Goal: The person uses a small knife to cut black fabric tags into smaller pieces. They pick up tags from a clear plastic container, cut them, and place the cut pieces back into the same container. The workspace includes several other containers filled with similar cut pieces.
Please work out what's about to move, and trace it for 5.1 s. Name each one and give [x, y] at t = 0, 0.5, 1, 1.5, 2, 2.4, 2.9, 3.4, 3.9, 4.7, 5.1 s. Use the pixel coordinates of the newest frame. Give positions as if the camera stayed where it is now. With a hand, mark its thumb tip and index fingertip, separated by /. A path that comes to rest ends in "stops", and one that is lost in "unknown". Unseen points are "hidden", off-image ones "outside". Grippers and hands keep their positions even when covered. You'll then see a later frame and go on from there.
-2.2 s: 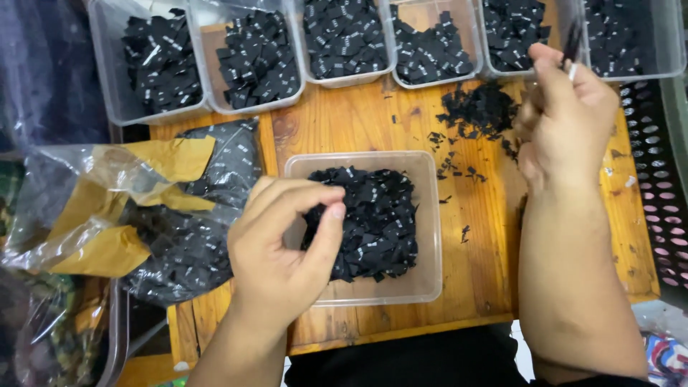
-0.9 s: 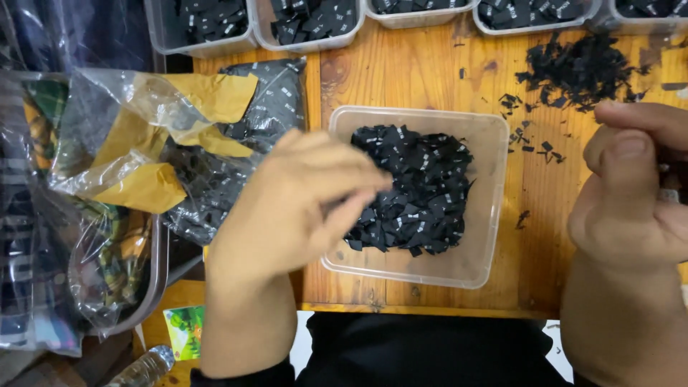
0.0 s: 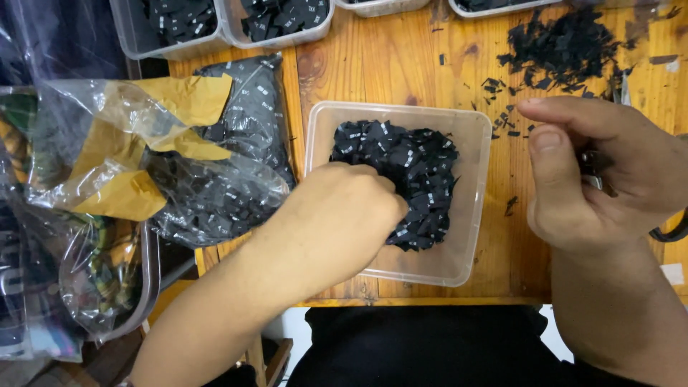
clear plastic container of black tags: [393, 192] [391, 196] [393, 200] [394, 200] [395, 199] [391, 203] [391, 203] [391, 203] [395, 202] [397, 202] [394, 209]
small black thread snips: [592, 175] [581, 181] [583, 189] [578, 193] [562, 189] [551, 184] [486, 207] [549, 157] [535, 186] [530, 192] [528, 192]
left hand: [362, 216]/[371, 230] [359, 221]/[363, 236] [394, 247]/[397, 257] [379, 222]/[399, 228] [403, 222]/[363, 209] [393, 202]/[393, 197] [401, 205]/[399, 208] [453, 109]/[444, 113] [376, 242]/[372, 255] [366, 224]/[367, 237] [362, 230]/[363, 240]
right hand: [546, 116]/[537, 101] [527, 127]/[519, 109] [526, 133]/[520, 112] [515, 142]/[512, 120] [496, 150]/[502, 113] [480, 155]/[489, 120] [446, 192]/[437, 186] [491, 141]/[497, 109] [477, 161]/[474, 131] [474, 162]/[472, 137] [477, 158]/[472, 141]

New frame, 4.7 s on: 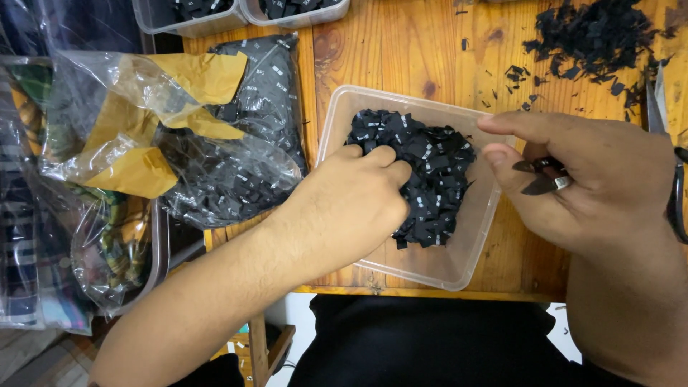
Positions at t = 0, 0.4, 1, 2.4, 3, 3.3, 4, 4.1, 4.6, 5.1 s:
small black thread snips: [548, 176] [546, 176] [546, 175] [507, 202] [682, 93] [624, 73] [640, 70] [647, 70] [626, 93] [601, 131]
black fabric tag: hidden hidden hidden [424, 169] [604, 61] [569, 51] [541, 69] [536, 64] hidden hidden
left hand: [374, 207]/[375, 220] [370, 213]/[371, 223] [373, 196]/[389, 203] [419, 180]/[423, 167] [553, 36]/[510, 78] [551, 48]/[573, 30] [544, 72]/[540, 57] [517, 59]/[532, 35] [486, 128]/[502, 97] [431, 157]/[425, 138]
right hand: [490, 145]/[490, 119] [494, 141]/[490, 122] [489, 143]/[488, 121] [443, 211]/[435, 162] [598, 81]/[572, 108] [556, 76]/[540, 96] [546, 80]/[549, 76] [553, 74]/[558, 76] [552, 79]/[546, 60] [528, 101]/[524, 78]

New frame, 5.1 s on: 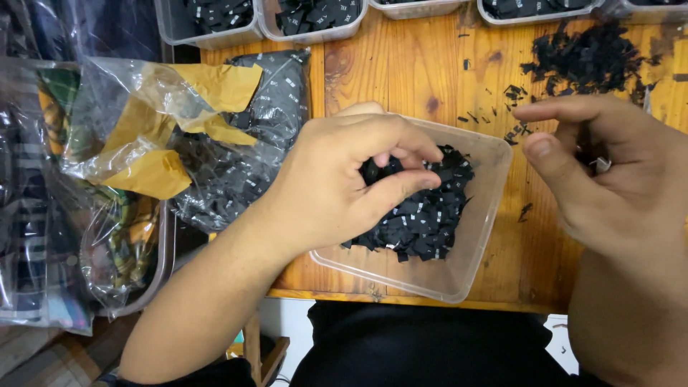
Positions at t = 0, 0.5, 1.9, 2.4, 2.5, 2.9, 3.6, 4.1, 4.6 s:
small black thread snips: [595, 161] [585, 179] [543, 180] [486, 213] [490, 211] [498, 201] [520, 190] [531, 186] [681, 130]
black fabric tag: hidden hidden hidden [437, 203] [438, 200] [427, 185] [445, 198] [439, 136] hidden
left hand: [440, 180]/[435, 163] [393, 194]/[383, 212] [407, 200]/[407, 213] [440, 210]/[425, 210] [438, 207]/[423, 205] [421, 191]/[413, 192] [443, 206]/[430, 208] [446, 144]/[427, 150] [574, 90]/[525, 102]
right hand: [528, 131]/[524, 110] [515, 153]/[518, 127] [474, 177]/[474, 160] [452, 225]/[445, 210] [455, 220]/[451, 215] [459, 218]/[454, 203] [459, 194]/[457, 193] [464, 206]/[457, 184] [626, 101]/[584, 101]

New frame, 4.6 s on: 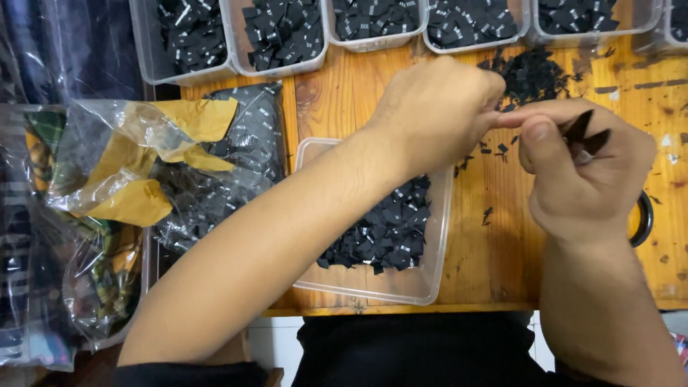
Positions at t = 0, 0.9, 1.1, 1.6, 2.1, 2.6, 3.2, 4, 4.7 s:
clear plastic container of black tags: [368, 220] [365, 217] [365, 217] [361, 210] [361, 210] [361, 210] [371, 205] stops
small black thread snips: [582, 140] [558, 160] [540, 164] [450, 207] [448, 208] [450, 209] [420, 236] [546, 173] [510, 164]
black fabric tag: hidden hidden hidden [393, 210] [395, 209] [389, 192] [360, 166] hidden hidden
left hand: [503, 110]/[465, 122] [371, 226]/[376, 234] [384, 223]/[384, 229] [388, 220]/[387, 216] [385, 222]/[383, 215] [379, 194]/[374, 182] [357, 180]/[347, 166] [465, 124]/[470, 109] [378, 201]/[376, 212]
right hand: [535, 118]/[508, 120] [500, 130]/[487, 128] [483, 141]/[473, 137] [406, 220]/[394, 194] [408, 214]/[397, 200] [396, 213]/[398, 196] [380, 249]/[384, 217] [492, 138]/[489, 137] [460, 141]/[463, 130]

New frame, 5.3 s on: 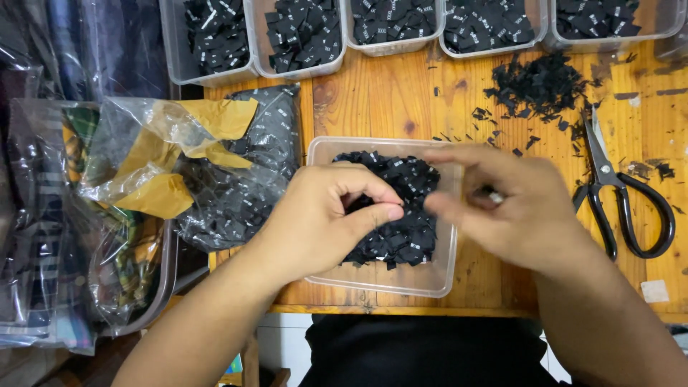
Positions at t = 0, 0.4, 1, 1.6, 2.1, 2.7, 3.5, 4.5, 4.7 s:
clear plastic container of black tags: [382, 216] [382, 216] [382, 216] [382, 216] [382, 216] [382, 216] [394, 232] [387, 226] [387, 226]
small black thread snips: [489, 196] [444, 221] [460, 218] [491, 199] [481, 209] [509, 194] [500, 179] [477, 202] [490, 185]
black fabric tag: [404, 206] [413, 213] [393, 194] [390, 192] [411, 168] hidden hidden hidden hidden
black fabric tag: hidden hidden hidden [426, 197] [424, 210] [444, 186] hidden hidden hidden
left hand: [400, 208]/[401, 210] [404, 213]/[406, 206] [385, 197]/[389, 191] [385, 195]/[384, 190] [403, 179]/[405, 176] [434, 120]/[477, 65] [380, 211]/[377, 222] [410, 212]/[407, 211] [409, 216]/[408, 214]
right hand: [432, 203]/[424, 161] [410, 232]/[418, 231] [414, 252]/[403, 206] [434, 204]/[442, 207] [426, 223]/[434, 223] [450, 198]/[451, 196] [458, 169]/[455, 161] [416, 225]/[420, 191] [438, 187]/[440, 195]

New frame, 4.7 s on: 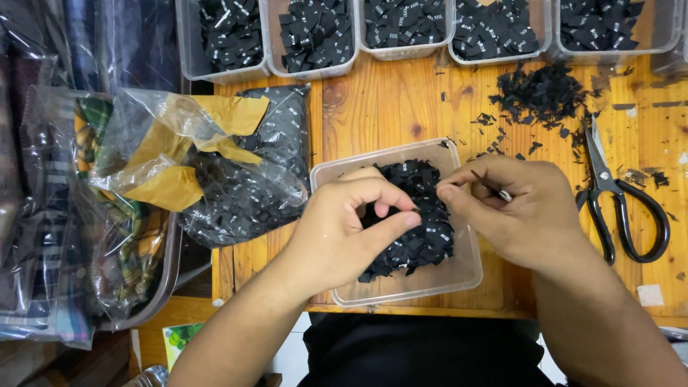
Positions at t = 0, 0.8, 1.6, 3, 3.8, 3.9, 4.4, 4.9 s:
clear plastic container of black tags: [398, 223] [398, 223] [398, 223] [385, 219] [376, 216] stops
small black thread snips: [495, 188] [541, 170] [492, 163] [480, 174] [476, 219] [481, 219] [484, 206] [466, 221]
left hand: [416, 216]/[416, 214] [499, 132]/[511, 122] [468, 114]/[462, 114] [349, 210]/[347, 224] [413, 194]/[413, 189] [409, 186]/[410, 184] [415, 192]/[417, 185] [423, 147]/[406, 147]
right hand: [443, 189]/[445, 197] [494, 144]/[490, 141] [456, 173]/[475, 106] [462, 168]/[458, 123] [423, 219]/[428, 213] [428, 222]/[432, 216] [431, 202]/[432, 200] [426, 229]/[425, 222]

